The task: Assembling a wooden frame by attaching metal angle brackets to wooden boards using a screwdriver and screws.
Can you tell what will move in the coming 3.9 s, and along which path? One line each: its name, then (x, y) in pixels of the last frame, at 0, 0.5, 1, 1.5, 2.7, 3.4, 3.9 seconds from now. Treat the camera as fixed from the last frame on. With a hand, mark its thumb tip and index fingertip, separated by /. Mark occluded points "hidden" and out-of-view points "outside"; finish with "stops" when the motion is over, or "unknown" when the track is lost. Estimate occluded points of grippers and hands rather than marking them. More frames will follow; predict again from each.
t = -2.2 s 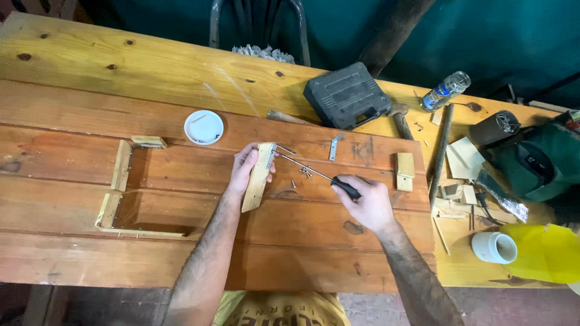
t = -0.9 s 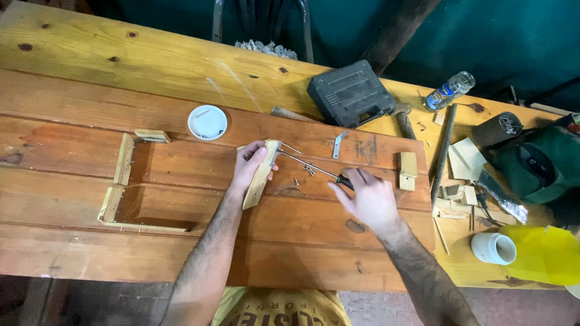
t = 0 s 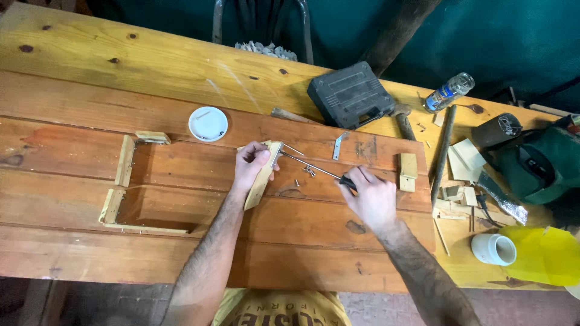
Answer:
right hand: (339, 183)/(347, 181) (336, 179)/(351, 180) (336, 181)/(348, 179) (339, 177)/(353, 187) (332, 180)/(343, 179) (334, 183)/(343, 171) (333, 179)/(341, 170)

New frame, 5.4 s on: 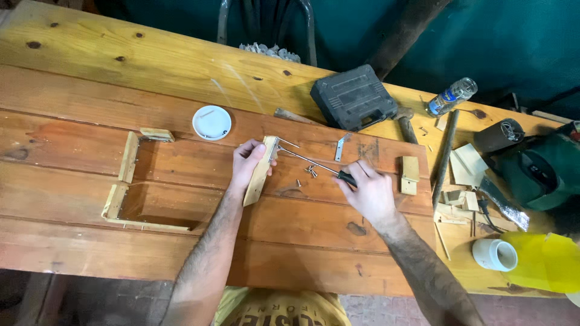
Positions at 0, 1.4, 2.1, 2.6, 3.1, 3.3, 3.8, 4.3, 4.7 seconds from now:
black-handled screwdriver: (325, 168) (321, 170) (322, 169) (324, 169) (331, 185) (313, 199) (297, 215) stops
long wooden board with holes: (260, 171) (260, 171) (260, 171) (260, 171) (257, 169) (257, 169) (263, 174) (269, 178) (269, 179)
left hand: (264, 145)/(269, 151) (264, 144)/(268, 152) (264, 145)/(266, 152) (265, 145)/(271, 144) (259, 142)/(265, 149) (257, 141)/(264, 150) (267, 148)/(271, 151) (276, 153)/(275, 146) (277, 155)/(277, 143)
right hand: (336, 180)/(343, 172) (339, 178)/(344, 172) (338, 175)/(345, 173) (339, 175)/(343, 169) (329, 192)/(336, 184) (313, 205)/(321, 199) (301, 185)/(306, 179) (287, 153)/(288, 153) (285, 151)/(286, 151)

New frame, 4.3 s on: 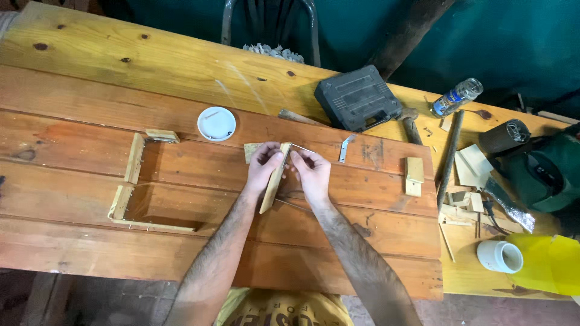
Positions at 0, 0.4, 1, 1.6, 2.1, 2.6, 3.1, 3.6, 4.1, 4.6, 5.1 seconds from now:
black-handled screwdriver: (304, 213) (304, 213) (304, 213) (304, 213) (307, 223) (324, 194) (320, 181) (320, 177) (320, 173) (322, 168) (325, 174)
long wooden board with holes: (275, 178) (275, 180) (266, 174) (267, 168) (267, 165) (267, 164) (268, 169) stops
metal angle bracket: (294, 147) (294, 147) (280, 143) (279, 138) (275, 135) (274, 134) (275, 138) (278, 138) stops
small metal screw: (289, 154) (290, 156) (292, 160) (291, 170) (291, 178) stops
left hand: (281, 154)/(281, 146) (283, 155)/(283, 143) (265, 142)/(276, 141) (261, 141)/(274, 138) (254, 137)/(274, 137) (254, 138)/(279, 141) (253, 137)/(279, 147) (258, 137)/(282, 150) stops
right hand: (293, 153)/(293, 154) (291, 152)/(292, 151) (294, 163)/(295, 160) (309, 183)/(311, 181) (307, 233)/(314, 222) (332, 200)/(334, 197) (334, 189)/(335, 182) (335, 184)/(345, 191) (331, 182)/(345, 183) (334, 175)/(340, 174) (337, 184)/(342, 182)

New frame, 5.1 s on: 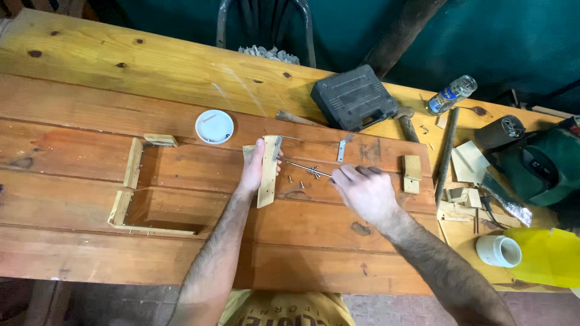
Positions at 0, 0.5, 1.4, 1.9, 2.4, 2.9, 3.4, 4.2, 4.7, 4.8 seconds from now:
right hand: (335, 183)/(341, 181) (338, 178)/(343, 176) (331, 177)/(345, 178) (323, 185)/(345, 176) (332, 177)/(343, 174) (332, 175)/(339, 178) (328, 181)/(339, 180) (333, 175)/(348, 175) (327, 181)/(344, 175) (330, 176)/(342, 177)

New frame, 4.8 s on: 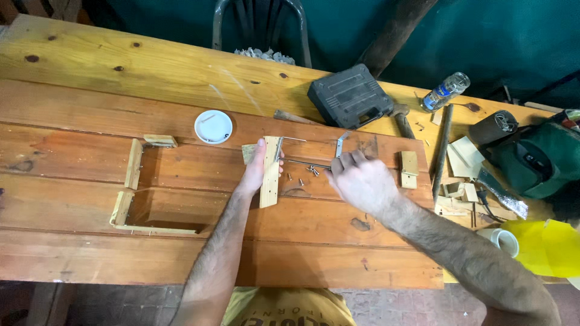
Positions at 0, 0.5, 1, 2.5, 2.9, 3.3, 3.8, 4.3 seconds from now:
left hand: (260, 136)/(283, 154) (258, 138)/(283, 152) (283, 154)/(288, 157) (289, 160)/(292, 163) stops
right hand: (329, 171)/(342, 172) (331, 169)/(345, 169) (338, 165)/(343, 169) (341, 167)/(339, 169) (338, 166)/(342, 167) (330, 164)/(332, 172) stops

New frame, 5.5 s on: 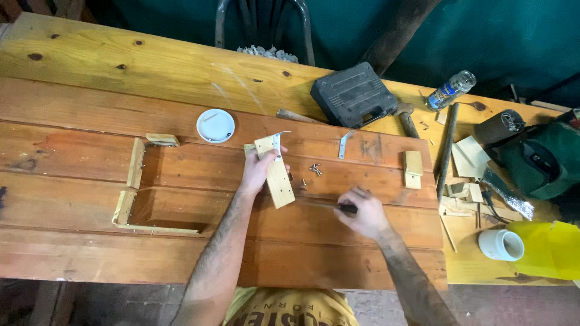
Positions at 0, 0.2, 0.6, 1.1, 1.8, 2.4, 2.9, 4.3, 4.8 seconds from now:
black-handled screwdriver: (328, 206) (318, 211) stops
long wooden board with holes: (276, 171) (275, 171) (278, 174) (276, 176) (284, 177) (286, 179) (287, 181) (303, 197) (299, 191)
metal angle bracket: (277, 139) (278, 139) (286, 144) (286, 145) (282, 146) (284, 148) (284, 148) (324, 170) (347, 145)
left hand: (281, 151)/(289, 149) (281, 151)/(288, 148) (282, 153)/(289, 148) (286, 149)/(284, 159) (286, 154)/(286, 141) (286, 153)/(287, 146) (285, 155)/(287, 148) (325, 171)/(321, 159) (317, 160)/(308, 159)
right hand: (337, 211)/(341, 204) (330, 215)/(333, 207) (296, 170)/(302, 166) (283, 164)/(284, 162) (288, 164)/(283, 164) (287, 165)/(288, 163) (287, 164)/(288, 162) (324, 160)/(324, 155) (354, 143)/(354, 140)

